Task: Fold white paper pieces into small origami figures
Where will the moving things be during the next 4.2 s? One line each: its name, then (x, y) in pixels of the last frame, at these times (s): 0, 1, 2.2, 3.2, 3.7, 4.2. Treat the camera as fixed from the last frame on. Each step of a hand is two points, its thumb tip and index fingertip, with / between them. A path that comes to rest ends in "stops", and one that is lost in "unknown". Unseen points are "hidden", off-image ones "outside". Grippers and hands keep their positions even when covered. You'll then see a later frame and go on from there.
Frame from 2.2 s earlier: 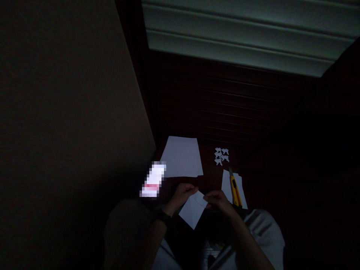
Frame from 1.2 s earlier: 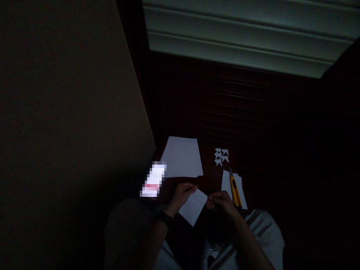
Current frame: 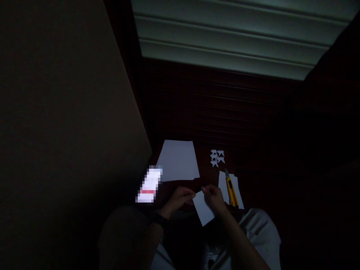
white origami paper piece: (204, 208) (200, 209) (197, 204) (197, 204) (196, 200) (197, 200)
left hand: (196, 195)/(197, 196) (195, 191)/(196, 194) (196, 194)/(193, 196) (192, 194)/(196, 192) (195, 194)/(196, 188) (195, 193)/(195, 192)
right hand: (205, 188)/(205, 193) (201, 190)/(202, 193) (204, 194)/(207, 197) (205, 198)/(203, 195) (202, 199)/(201, 192) (204, 192)/(203, 197)

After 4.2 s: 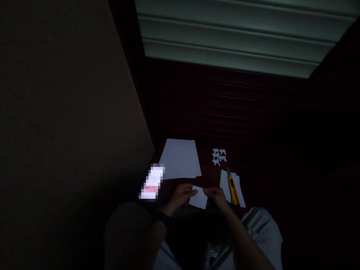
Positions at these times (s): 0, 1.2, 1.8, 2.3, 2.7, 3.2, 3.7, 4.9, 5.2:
right hand: (206, 190)/(204, 194) (203, 197)/(202, 186) (209, 186)/(203, 191) (207, 199)/(201, 190) (205, 202)/(200, 199) (204, 201)/(200, 200) (204, 201)/(201, 200) (206, 191)/(202, 194) (204, 190)/(204, 194)

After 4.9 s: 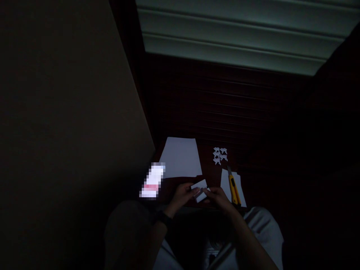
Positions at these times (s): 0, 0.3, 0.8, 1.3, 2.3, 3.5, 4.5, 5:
left hand: (199, 189)/(200, 187) (198, 190)/(198, 188) (200, 194)/(201, 191) (198, 191)/(199, 187) (197, 190)/(199, 185) (196, 186)/(195, 194) (197, 189)/(199, 189) (198, 191)/(199, 188)
right hand: (207, 190)/(202, 194) (205, 189)/(205, 193) (205, 185)/(206, 185) (203, 185)/(204, 179) (202, 188)/(202, 191) (204, 183)/(203, 182) (205, 184)/(203, 182) (203, 187)/(204, 178)

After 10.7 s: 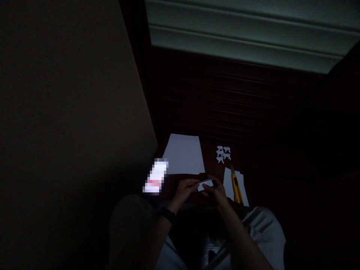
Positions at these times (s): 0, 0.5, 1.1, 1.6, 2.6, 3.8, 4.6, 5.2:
white origami paper piece: (205, 185) (201, 182) (201, 183) (200, 180) (201, 183) (201, 183) (200, 181) (199, 197)
left hand: (200, 185)/(200, 181) (199, 184)/(200, 185) stops
right hand: (206, 185)/(209, 176) (206, 181)/(208, 176) (206, 180)/(207, 174) (203, 186)/(204, 179) (205, 183)/(209, 189) (205, 184)/(208, 189) (206, 183)/(206, 188) (205, 190)/(207, 194)

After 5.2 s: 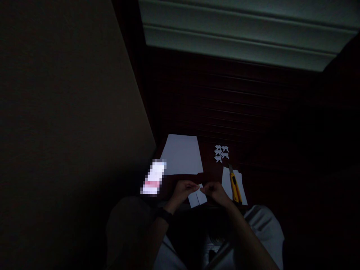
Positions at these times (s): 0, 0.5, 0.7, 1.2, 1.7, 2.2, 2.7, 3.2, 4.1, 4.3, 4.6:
white origami paper piece: (197, 197) (197, 203) (197, 203) (198, 199) (197, 199) (197, 199) (198, 198) (200, 196) (208, 191) (205, 191) (205, 190)
right hand: (204, 190)/(205, 193) (201, 194)/(204, 199) (204, 195)/(206, 200) (213, 192)/(212, 196) (202, 188)/(200, 193) (205, 190)/(203, 195) (213, 192)/(210, 198) (206, 183)/(206, 187) (213, 179)/(212, 185) stops

